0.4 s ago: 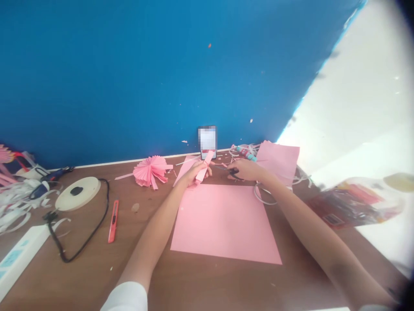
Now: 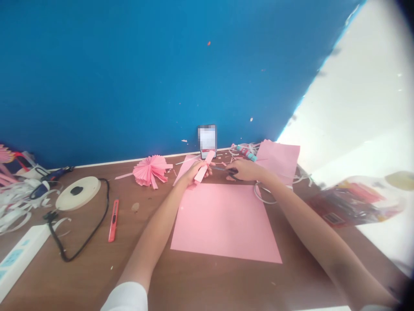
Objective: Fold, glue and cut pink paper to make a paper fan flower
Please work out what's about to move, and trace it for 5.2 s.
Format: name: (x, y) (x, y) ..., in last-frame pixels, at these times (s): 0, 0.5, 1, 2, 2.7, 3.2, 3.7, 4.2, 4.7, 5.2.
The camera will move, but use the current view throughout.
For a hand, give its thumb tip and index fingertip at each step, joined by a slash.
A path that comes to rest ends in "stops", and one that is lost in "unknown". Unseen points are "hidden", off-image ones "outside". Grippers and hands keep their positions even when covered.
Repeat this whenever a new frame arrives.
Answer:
small black-handled scissors: (229, 171) (228, 171) (229, 164) (228, 163) (223, 165) (222, 168) (222, 171) stops

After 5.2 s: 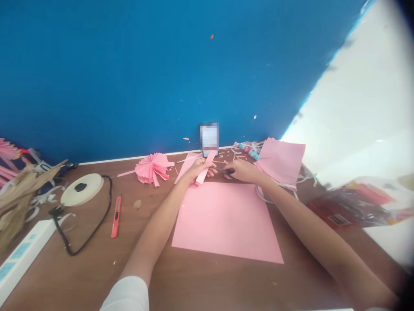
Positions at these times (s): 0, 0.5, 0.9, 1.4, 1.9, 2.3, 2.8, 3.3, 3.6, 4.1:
right hand: (228, 174)/(231, 177) (227, 176)/(230, 177) (227, 179)/(223, 177) (225, 179)/(223, 178) (226, 179)/(223, 178) (225, 179)/(225, 180) (227, 179)/(225, 179) (226, 177)/(225, 178) (226, 179)/(224, 178) (226, 178)/(227, 180)

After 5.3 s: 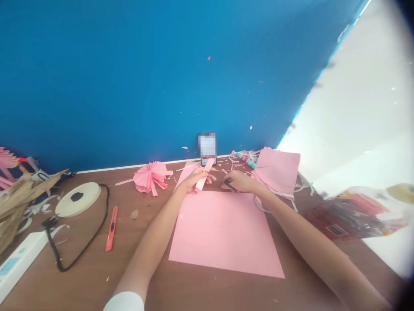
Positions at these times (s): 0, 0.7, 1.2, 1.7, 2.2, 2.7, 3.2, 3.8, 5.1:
right hand: (223, 187)/(231, 190) (222, 188)/(228, 189) (222, 188)/(226, 189) (222, 188)/(226, 189) (222, 188)/(224, 186) (221, 187)/(224, 183) (221, 186)/(222, 186) (220, 186)/(219, 186) (225, 187)/(225, 185)

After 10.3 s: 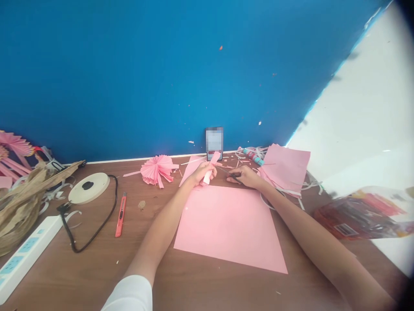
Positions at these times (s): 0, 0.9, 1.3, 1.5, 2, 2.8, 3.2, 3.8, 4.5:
small black-handled scissors: (232, 174) (234, 169) (233, 165) (231, 164) (227, 169) (239, 159) (240, 158) (242, 158) (245, 159)
left hand: (215, 167)/(221, 165) (215, 166)/(220, 163) (220, 170)/(224, 167) (224, 170)/(225, 160) (213, 156)/(214, 162) (203, 157)/(204, 149) (221, 171)/(219, 171) (221, 165)/(220, 167) (217, 166)/(221, 164)
right hand: (229, 180)/(231, 181) (229, 175)/(228, 173) (233, 168)/(232, 165) (235, 170)/(233, 164) (234, 174)/(230, 167) (239, 165)/(242, 160) (237, 162)/(243, 159) unknown

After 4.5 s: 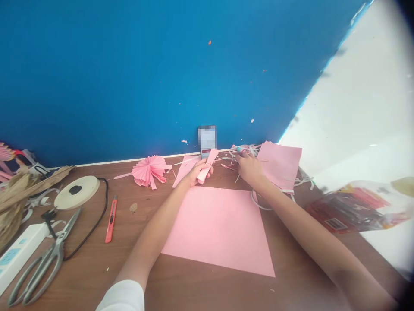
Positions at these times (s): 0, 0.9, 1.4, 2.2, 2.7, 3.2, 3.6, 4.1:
curled white paper strip: (261, 205) (263, 200) (226, 175) (217, 167) (220, 164) (220, 166) stops
left hand: (210, 165)/(214, 163) (207, 165)/(210, 158) (210, 163)/(212, 157) (212, 161)/(211, 160) (213, 163)/(212, 162) (216, 168)/(215, 167) stops
right hand: (242, 163)/(237, 160) (260, 188)/(255, 184) (236, 168)/(241, 170) (228, 162)/(225, 158) (229, 163)/(229, 159) (230, 163)/(226, 158) (229, 163)/(226, 162) (229, 164)/(228, 159)

